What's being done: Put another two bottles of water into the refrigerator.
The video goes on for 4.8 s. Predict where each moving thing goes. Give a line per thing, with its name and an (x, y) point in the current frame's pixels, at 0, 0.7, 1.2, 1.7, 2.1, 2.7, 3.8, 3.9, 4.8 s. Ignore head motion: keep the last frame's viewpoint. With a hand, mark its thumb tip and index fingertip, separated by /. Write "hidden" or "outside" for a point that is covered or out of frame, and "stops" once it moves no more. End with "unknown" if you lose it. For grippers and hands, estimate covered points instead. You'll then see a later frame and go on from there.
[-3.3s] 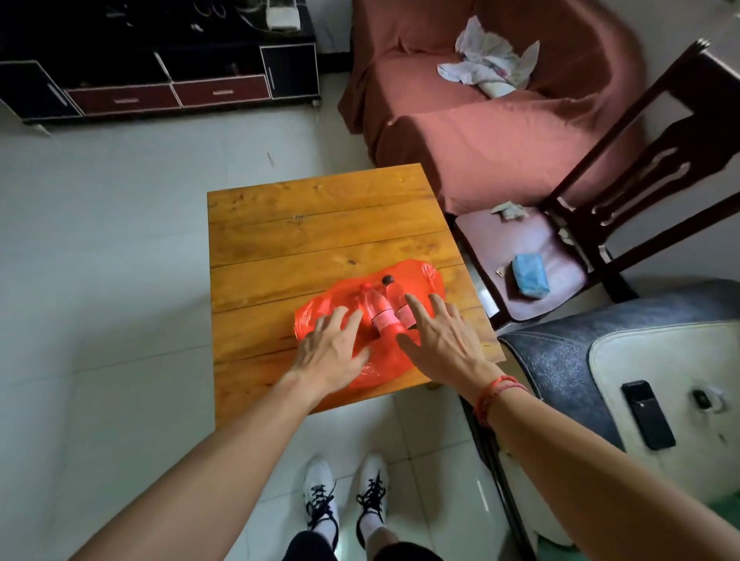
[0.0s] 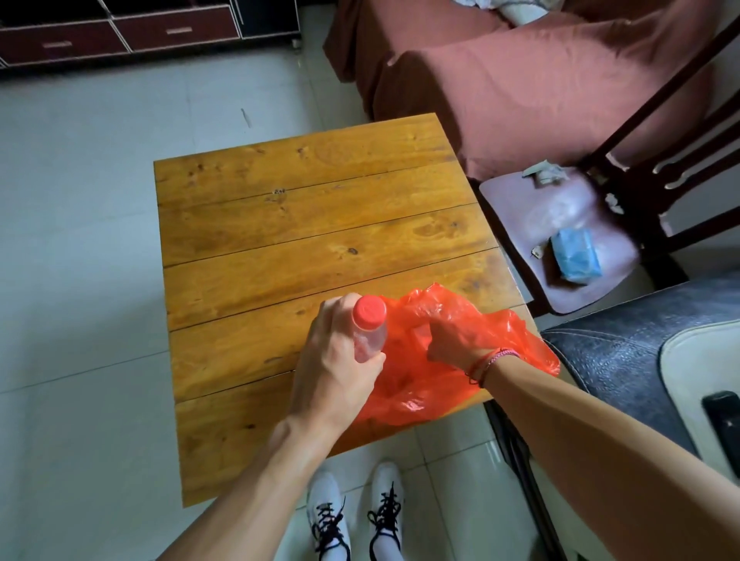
red-capped water bottle with red label: (367, 338) (372, 362) (406, 405) (381, 340) (365, 342) (339, 247) hidden hidden hidden
green-capped water bottle with green label: hidden (449, 368) (450, 372) (416, 349) (420, 338) (507, 224) hidden hidden hidden
red plastic bag: (434, 353) (428, 368) (411, 356) (410, 340) (403, 327) (403, 327) (403, 327) (403, 327) hidden
left hand: (378, 357)/(361, 301) (377, 384)/(369, 323) (404, 418)/(407, 382) (375, 360)/(378, 315) (372, 366)/(370, 315) (402, 256)/(343, 165) unknown
right hand: (435, 342)/(425, 319) (414, 365)/(410, 319) (405, 345)/(400, 309) (432, 370)/(408, 320) (425, 359)/(420, 312) (481, 244)/(531, 158) unknown

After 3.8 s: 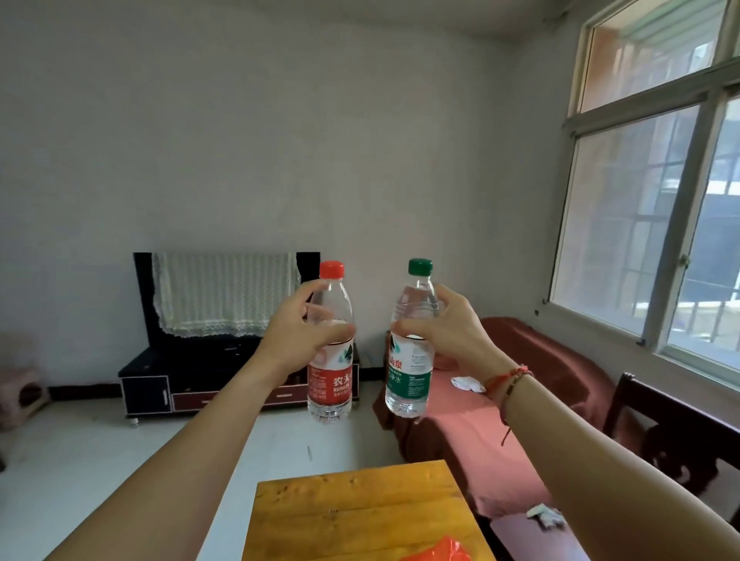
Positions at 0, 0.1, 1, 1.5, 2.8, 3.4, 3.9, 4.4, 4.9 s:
red-capped water bottle with red label: (331, 345) (322, 344) outside hidden hidden hidden hidden hidden hidden
green-capped water bottle with green label: (412, 341) (404, 339) (78, 424) outside hidden hidden hidden hidden hidden
left hand: (352, 329)/(334, 281) (344, 328)/(326, 280) outside unknown
right hand: (394, 328)/(405, 306) (385, 328)/(395, 305) (22, 435)/(49, 378) outside unknown

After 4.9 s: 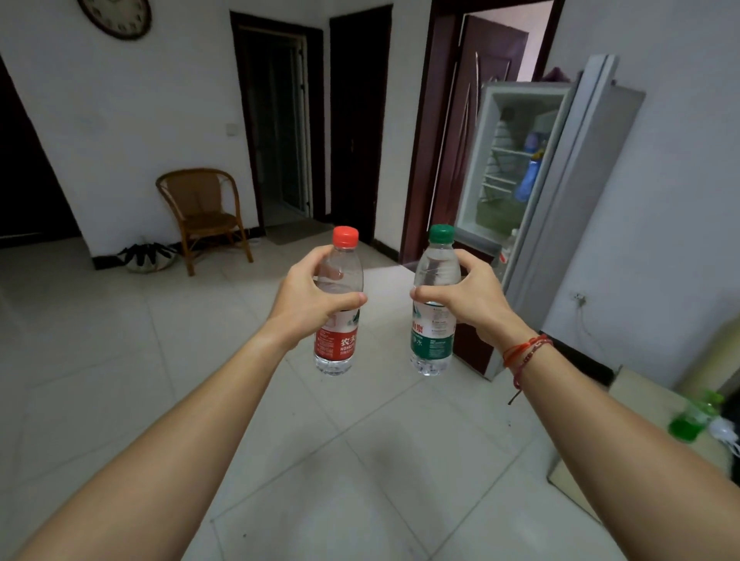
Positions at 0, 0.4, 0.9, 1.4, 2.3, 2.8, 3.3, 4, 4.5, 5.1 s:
red-capped water bottle with red label: (339, 303) (348, 248) (360, 199) (360, 178) (410, 162) (453, 165) (482, 176) (493, 183) (508, 190) (519, 216)
green-capped water bottle with green label: (435, 303) (410, 243) (402, 202) (395, 180) (433, 167) (470, 172) (490, 184) (492, 191) (507, 199) (516, 227)
left hand: (365, 296)/(343, 246) (365, 240)/(349, 211) (372, 191)/(359, 172) (368, 171)/(364, 160) (416, 158)/(415, 150) (458, 165)/(463, 156) (485, 177)/(492, 172) (494, 185)/(504, 176) (508, 192)/(520, 185) (515, 218)/(533, 212)
right hand: (410, 291)/(426, 263) (393, 233)/(406, 217) (392, 196)/(400, 184) (386, 176)/(393, 165) (427, 165)/(434, 157) (465, 171)/(476, 165) (488, 183)/(502, 180) (492, 186)/(509, 189) (507, 195)/(524, 195) (515, 223)/(528, 225)

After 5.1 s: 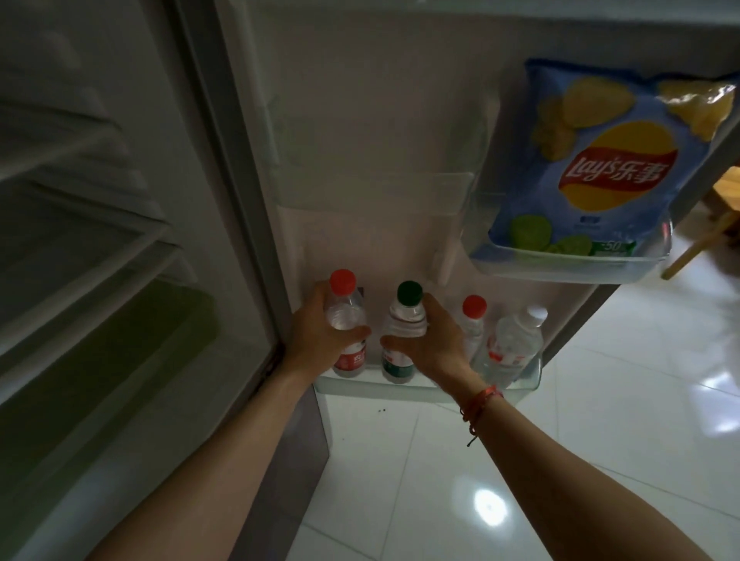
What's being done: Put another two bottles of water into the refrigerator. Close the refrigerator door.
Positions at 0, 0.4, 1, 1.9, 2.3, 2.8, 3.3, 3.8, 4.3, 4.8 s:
left hand: (371, 333)/(345, 289) (374, 340)/(353, 302) (375, 342)/(354, 302) (352, 352)/(311, 298) (327, 391)/(265, 306) (88, 516)/outside outside unknown
right hand: (377, 337)/(402, 304) (381, 338)/(404, 311) (381, 336)/(411, 303) (423, 358)/(456, 290) (410, 381)/(441, 293) (219, 447)/(233, 313) outside/(78, 395) outside outside outside

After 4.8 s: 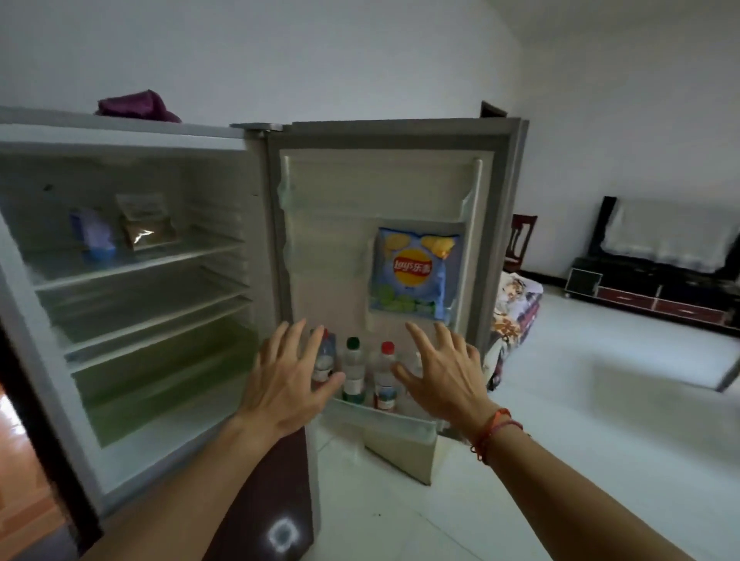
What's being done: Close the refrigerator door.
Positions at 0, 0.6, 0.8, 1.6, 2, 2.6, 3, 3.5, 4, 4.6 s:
dark red refrigerator door: (387, 272) (387, 272) (387, 272) (379, 252) (379, 261) (364, 288) (309, 298) (220, 289) (205, 278) (209, 265)
left hand: (341, 372)/(318, 331) (484, 334)/(472, 293) (503, 315)/(506, 275) (501, 287)/(501, 261) (491, 305)/(492, 278) (416, 359)/(420, 302) (310, 395)/(293, 329) (150, 374)/(86, 311) (81, 330)/outside (50, 300)/outside
right hand: (390, 360)/(410, 317) (478, 351)/(504, 324) (477, 337)/(509, 316) (463, 330)/(499, 309) (464, 364)/(496, 330) (404, 428)/(437, 373) (318, 453)/(338, 389) (158, 421)/(178, 349) (92, 374)/(104, 310) (59, 363)/(77, 302)

